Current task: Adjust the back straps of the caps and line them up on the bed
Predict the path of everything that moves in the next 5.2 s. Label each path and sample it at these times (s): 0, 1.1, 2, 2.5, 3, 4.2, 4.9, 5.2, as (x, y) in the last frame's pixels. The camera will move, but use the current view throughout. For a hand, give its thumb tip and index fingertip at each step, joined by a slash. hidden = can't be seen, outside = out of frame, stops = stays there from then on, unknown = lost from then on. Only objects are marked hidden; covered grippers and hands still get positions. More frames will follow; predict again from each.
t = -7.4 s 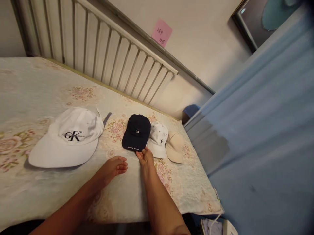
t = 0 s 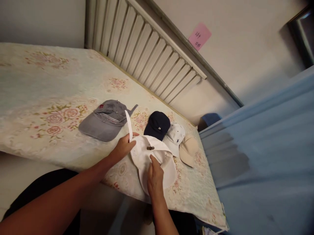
white CK logo cap: (154, 161) (147, 159) (147, 159) (147, 160) (146, 159) (143, 161) stops
left hand: (135, 142)/(138, 136) (127, 127)/(128, 123) (130, 127)/(130, 128) (133, 134)/(131, 138) (129, 127)/(127, 130) (137, 144)/(136, 146) (139, 144)/(137, 146) (141, 148)/(139, 149)
right hand: (151, 165)/(149, 156) (132, 157)/(127, 149) (132, 157)/(127, 150) (132, 157)/(127, 150) (130, 158)/(127, 145) (143, 149)/(142, 150) stops

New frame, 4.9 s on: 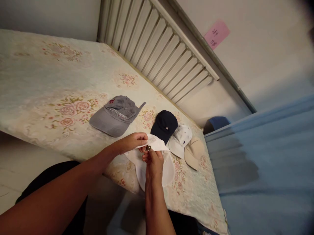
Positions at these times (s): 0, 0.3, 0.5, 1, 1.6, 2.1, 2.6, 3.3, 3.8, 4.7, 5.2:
right hand: (150, 149)/(149, 148) (151, 150)/(150, 149) (152, 149)/(150, 149) (155, 145)/(152, 147) (157, 143)/(155, 148) (157, 144)/(155, 147) (157, 144)/(155, 147) (154, 146)/(154, 146) stops

